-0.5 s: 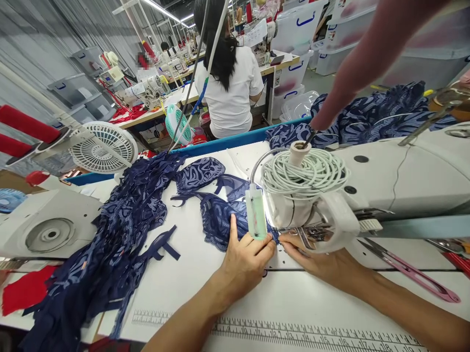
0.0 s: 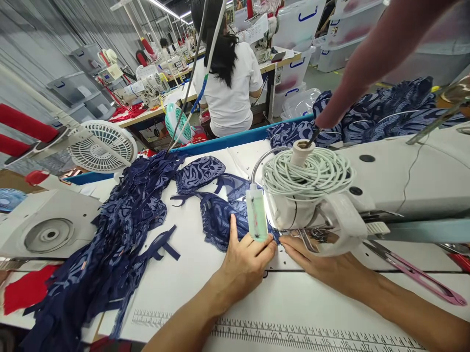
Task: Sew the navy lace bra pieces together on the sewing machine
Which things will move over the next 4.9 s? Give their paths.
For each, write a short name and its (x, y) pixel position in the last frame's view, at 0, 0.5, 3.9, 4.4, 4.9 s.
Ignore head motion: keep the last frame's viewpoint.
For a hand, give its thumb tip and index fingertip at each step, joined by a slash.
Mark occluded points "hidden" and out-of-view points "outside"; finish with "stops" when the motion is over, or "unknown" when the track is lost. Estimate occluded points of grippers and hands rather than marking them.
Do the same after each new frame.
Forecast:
navy lace bra: (226, 213) (226, 213) (223, 208) (208, 227) outside
left hand: (262, 252)/(278, 243) (261, 252)/(279, 243) (257, 236)/(264, 231) (230, 253)/(239, 256) (262, 320)/(264, 313)

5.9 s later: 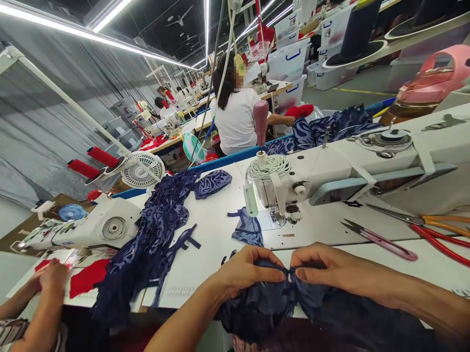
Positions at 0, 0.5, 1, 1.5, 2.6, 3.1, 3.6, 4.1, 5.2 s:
navy lace bra: (291, 291) (293, 295) (292, 296) (291, 291) (250, 272) (246, 291) (245, 292) (240, 296) (246, 267)
left hand: (296, 280)/(285, 270) (294, 282)/(286, 275) (294, 285)/(284, 275) (295, 281)/(282, 270) (249, 239)/(258, 236) (235, 268)/(242, 264) (232, 261)/(235, 264) (227, 258)/(229, 262) (264, 230)/(266, 232)
right hand: (291, 268)/(294, 276) (297, 281)/(297, 280) (296, 280)/(294, 275) (296, 278)/(296, 274) (281, 272)/(270, 262) (256, 260)/(246, 261) (258, 267)/(253, 265) (246, 262)/(252, 268) (265, 247)/(277, 253)

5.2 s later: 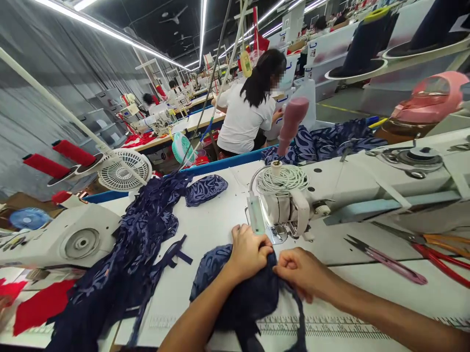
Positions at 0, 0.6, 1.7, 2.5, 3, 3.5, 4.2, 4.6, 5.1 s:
navy lace bra: (246, 291) (252, 285) (236, 262) (241, 259) (255, 254) (249, 255) (247, 252) (244, 249) (250, 248)
left hand: (264, 246)/(267, 248) (275, 241)/(262, 228) (276, 255)/(277, 249) (281, 277)/(279, 253) (254, 247)/(265, 250) (260, 241)/(265, 241) (270, 257)/(283, 248) (266, 249)/(276, 250) (271, 259)/(284, 253)
right hand: (267, 267)/(281, 274) (283, 262)/(277, 249) (300, 263)/(284, 265) (313, 282)/(304, 282) unknown

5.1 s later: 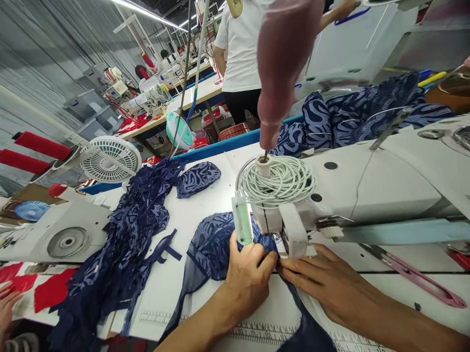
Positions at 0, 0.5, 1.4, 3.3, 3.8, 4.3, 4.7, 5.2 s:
navy lace bra: (239, 249) (236, 251) (240, 249) (236, 245) (235, 241) (234, 239) (228, 235) (227, 234)
left hand: (261, 263)/(277, 257) (252, 251)/(268, 242) (263, 257)/(276, 254) (255, 253)/(272, 252) (265, 263)/(281, 258) (262, 254)/(276, 252) (264, 250)/(277, 245) (269, 256)/(275, 252)
right hand: (314, 277)/(281, 273) (317, 276)/(279, 271) (299, 284)/(283, 285) (310, 294)/(287, 276) (305, 304)/(280, 284) (296, 295)/(274, 272) (291, 286)/(273, 263) (296, 287)/(276, 274)

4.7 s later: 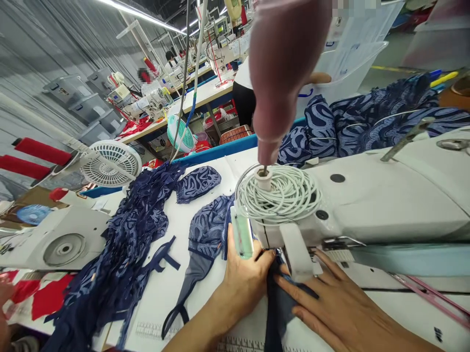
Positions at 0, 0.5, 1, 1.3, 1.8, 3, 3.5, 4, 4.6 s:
navy lace bra: (228, 244) (226, 243) (222, 239) (220, 240) (222, 244) (218, 238) (218, 236) (210, 231) (203, 241)
left hand: (265, 261)/(279, 256) (270, 268)/(277, 264) (263, 259)/(274, 263) (262, 265)/(271, 267) (271, 275)/(283, 268) (260, 262)/(276, 259) (262, 274)/(279, 263) (251, 258)/(267, 246) (224, 263)/(239, 261)
right hand: (295, 303)/(275, 277) (300, 305)/(278, 289) (296, 297)/(275, 275) (291, 302)/(269, 277) (301, 315)/(284, 300) (298, 295)/(275, 276) (307, 271)/(280, 259) (307, 271)/(286, 267) (299, 286)/(272, 280)

